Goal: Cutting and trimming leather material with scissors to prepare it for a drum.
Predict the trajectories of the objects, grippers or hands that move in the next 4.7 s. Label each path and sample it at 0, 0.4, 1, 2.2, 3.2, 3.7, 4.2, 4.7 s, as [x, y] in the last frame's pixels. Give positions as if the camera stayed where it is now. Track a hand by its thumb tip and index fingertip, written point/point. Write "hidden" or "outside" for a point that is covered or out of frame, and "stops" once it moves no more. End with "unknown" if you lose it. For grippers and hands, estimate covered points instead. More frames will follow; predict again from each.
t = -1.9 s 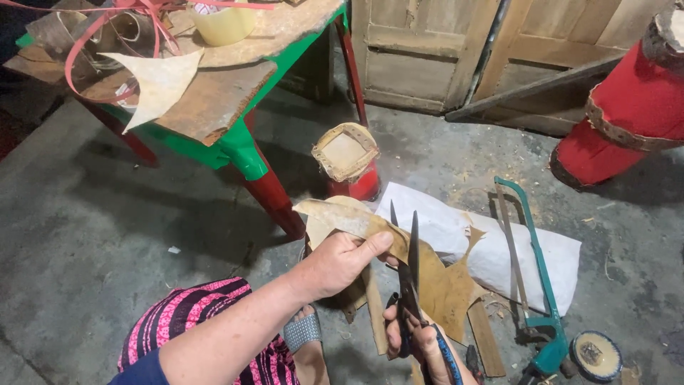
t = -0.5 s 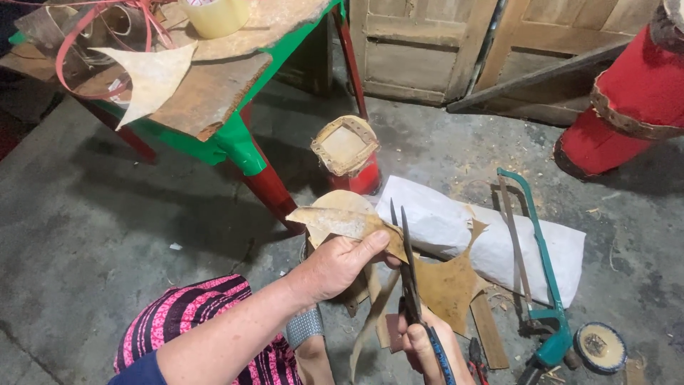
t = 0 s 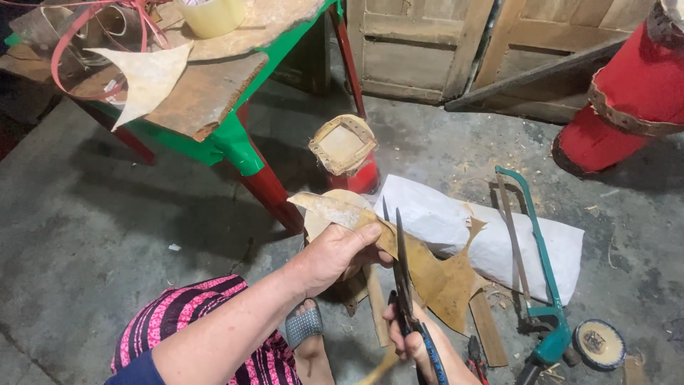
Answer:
left hand: [379, 226]/[388, 251] [376, 224]/[388, 248] [381, 226]/[392, 258] [394, 247]/[384, 275] [394, 239]/[398, 266] [394, 243]/[400, 273] [393, 253]/[393, 286] [393, 253]/[394, 281]
right hand: [414, 330]/[381, 319] [411, 316]/[385, 329] [405, 315]/[378, 325] [415, 327]/[379, 309] [415, 328]/[381, 324] [400, 314]/[395, 341] [416, 325]/[383, 330] [403, 316]/[395, 340]

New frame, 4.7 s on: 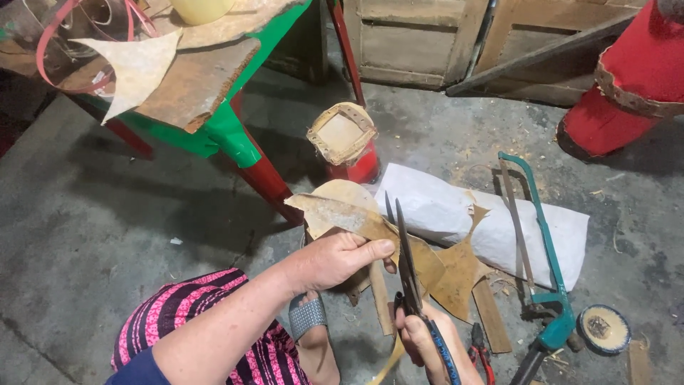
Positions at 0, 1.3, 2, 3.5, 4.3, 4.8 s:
large scissors with blue-wrapped handle: [410, 287] [521, 258] [511, 263] [428, 293] [433, 286] [433, 286]
short pale pointed leather piece: [345, 216] [387, 244] [433, 245] [351, 174] [388, 212] [384, 211]
left hand: [393, 244]/[394, 272] [410, 282]/[366, 297] [435, 306]/[418, 324] [395, 194]/[363, 224] [426, 247]/[387, 264] [426, 247]/[385, 266]
right hand: [404, 307]/[396, 330] [447, 277]/[460, 275] [450, 289]/[454, 275] [439, 320]/[407, 328] [437, 309]/[401, 308] [434, 301]/[410, 313]

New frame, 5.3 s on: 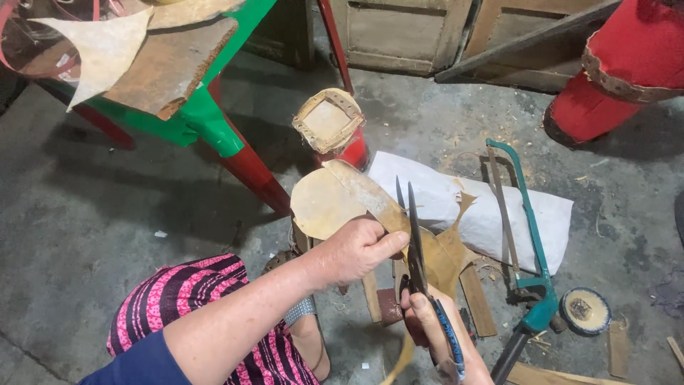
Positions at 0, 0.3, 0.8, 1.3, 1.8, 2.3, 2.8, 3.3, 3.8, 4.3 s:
large scissors with blue-wrapped handle: [418, 273] [415, 278] [419, 277] [413, 277] [415, 275] [409, 269] stops
short pale pointed leather piece: [370, 197] [376, 199] [376, 197] [376, 195] [374, 194] [373, 190] [366, 180] stops
right hand: [412, 288]/[399, 311] [425, 308]/[388, 292] [426, 297]/[397, 303] [422, 300]/[388, 297] [439, 294]/[400, 289] [418, 295]/[388, 303] [428, 310]/[374, 294] [413, 304]/[381, 312] [423, 310]/[375, 303] [417, 303]/[372, 302]

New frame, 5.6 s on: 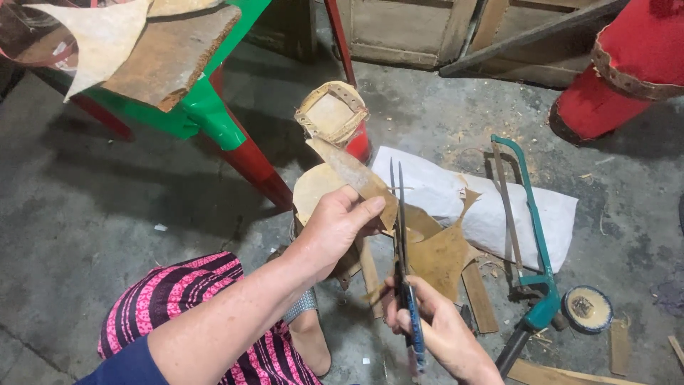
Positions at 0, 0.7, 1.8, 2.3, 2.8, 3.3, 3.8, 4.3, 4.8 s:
large scissors with blue-wrapped handle: [403, 262] [409, 261] [409, 262] [414, 266] [407, 267] [397, 266] [376, 278] [401, 263] [393, 310]
short pale pointed leather piece: [353, 175] [355, 181] [355, 183] [365, 179] [355, 192] [337, 200] [304, 210] [307, 218] [310, 225]
left hand: [383, 200]/[376, 209] [386, 204]/[380, 212] [387, 209]/[383, 217] [386, 210]/[364, 221] [374, 234]/[387, 229] [361, 242]/[377, 238] [332, 249]/[341, 251] [333, 236]/[330, 253] [333, 243]/[335, 257]
right hand: [397, 303]/[382, 287] [423, 319]/[386, 286] [416, 304]/[385, 298] [421, 308]/[396, 288] [387, 310]/[417, 284] [377, 309]/[419, 303] [362, 311]/[388, 300] [389, 289]/[409, 279] [410, 332]/[418, 330]

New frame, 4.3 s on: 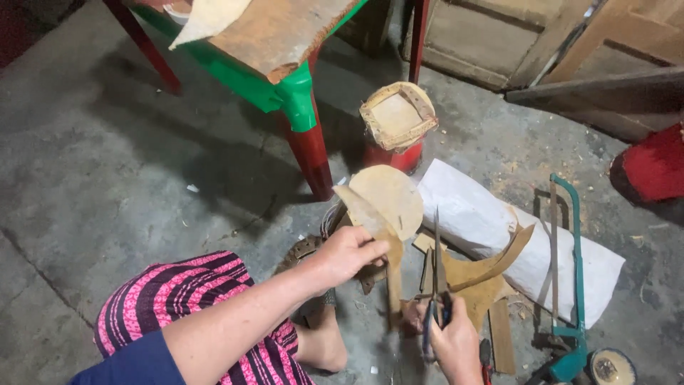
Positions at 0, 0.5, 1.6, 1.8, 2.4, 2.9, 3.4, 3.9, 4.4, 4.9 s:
large scissors with blue-wrapped handle: [438, 283] [405, 323] [391, 262] stops
short pale pointed leather piece: [370, 220] [368, 220] [376, 150] [368, 141] [368, 135] [372, 132] [372, 137] [370, 135] [379, 141] [379, 141]
long curved tan leather strip: [492, 272] [492, 272] [492, 272] [492, 272] [492, 272] [492, 272] [492, 272] [492, 272] [492, 272] [440, 234]
left hand: [389, 245]/[382, 261] [386, 251]/[386, 266] [344, 163]/[350, 158] [348, 181]/[354, 173] [356, 182]/[358, 170] [360, 191]/[361, 175] [350, 182]/[361, 172] [352, 184]/[360, 174] [352, 174]/[359, 159] [383, 223]/[398, 182]
right hand: [422, 307]/[441, 300] [419, 350]/[427, 350] [417, 183]/[417, 183] [404, 181]/[406, 178] [401, 175]/[400, 172] [420, 182]/[422, 170] [414, 188]/[410, 179] [410, 187]/[408, 177] [442, 210]/[440, 207] [439, 267]/[433, 271]

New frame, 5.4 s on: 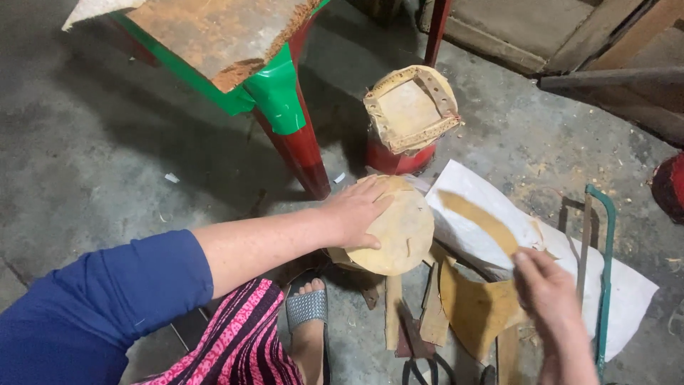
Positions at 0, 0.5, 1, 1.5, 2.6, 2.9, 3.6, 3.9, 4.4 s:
long curved tan leather strip: [507, 242] [457, 255] [437, 255] [454, 261] [427, 258] [421, 259] [437, 247] stops
left hand: [379, 249]/[392, 198] [367, 259]/[380, 203] [364, 266]/[384, 194] [366, 265]/[383, 190] [365, 262]/[376, 199] stops
right hand: [516, 255]/[508, 251] [461, 271]/[452, 265] [441, 267]/[434, 263] [458, 273]/[455, 266] [426, 272]/[423, 270] [416, 269]/[423, 249] [439, 250]/[437, 235] stops

